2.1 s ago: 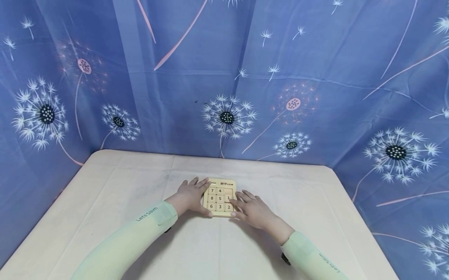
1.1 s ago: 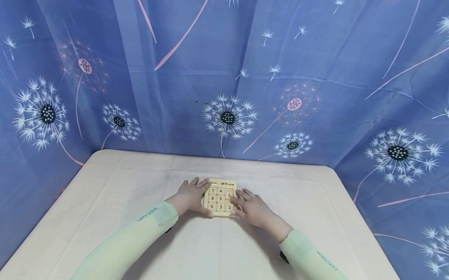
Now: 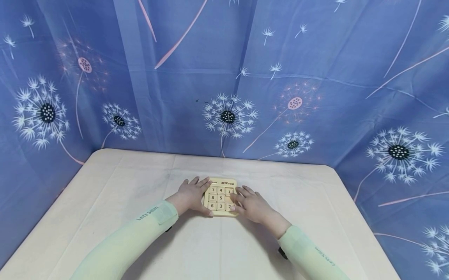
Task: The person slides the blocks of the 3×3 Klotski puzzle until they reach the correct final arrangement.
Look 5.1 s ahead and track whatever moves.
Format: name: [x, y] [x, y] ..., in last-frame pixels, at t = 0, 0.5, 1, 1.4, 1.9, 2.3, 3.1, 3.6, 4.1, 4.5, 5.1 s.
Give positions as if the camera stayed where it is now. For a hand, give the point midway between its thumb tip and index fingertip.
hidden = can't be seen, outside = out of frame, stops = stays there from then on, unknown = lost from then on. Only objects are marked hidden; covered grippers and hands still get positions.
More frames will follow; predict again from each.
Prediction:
right hand: [233, 201] [233, 200] [233, 200] [233, 199] [233, 200] [235, 202] [236, 211] [235, 216] unknown

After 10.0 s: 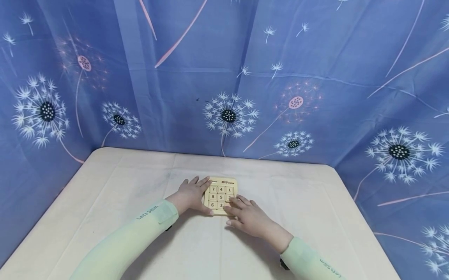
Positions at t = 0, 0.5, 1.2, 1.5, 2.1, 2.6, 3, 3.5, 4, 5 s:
right hand: [228, 215] [230, 214] [235, 214] [236, 214] [237, 214] [237, 214] [236, 211] [233, 211] [227, 211] [218, 212]

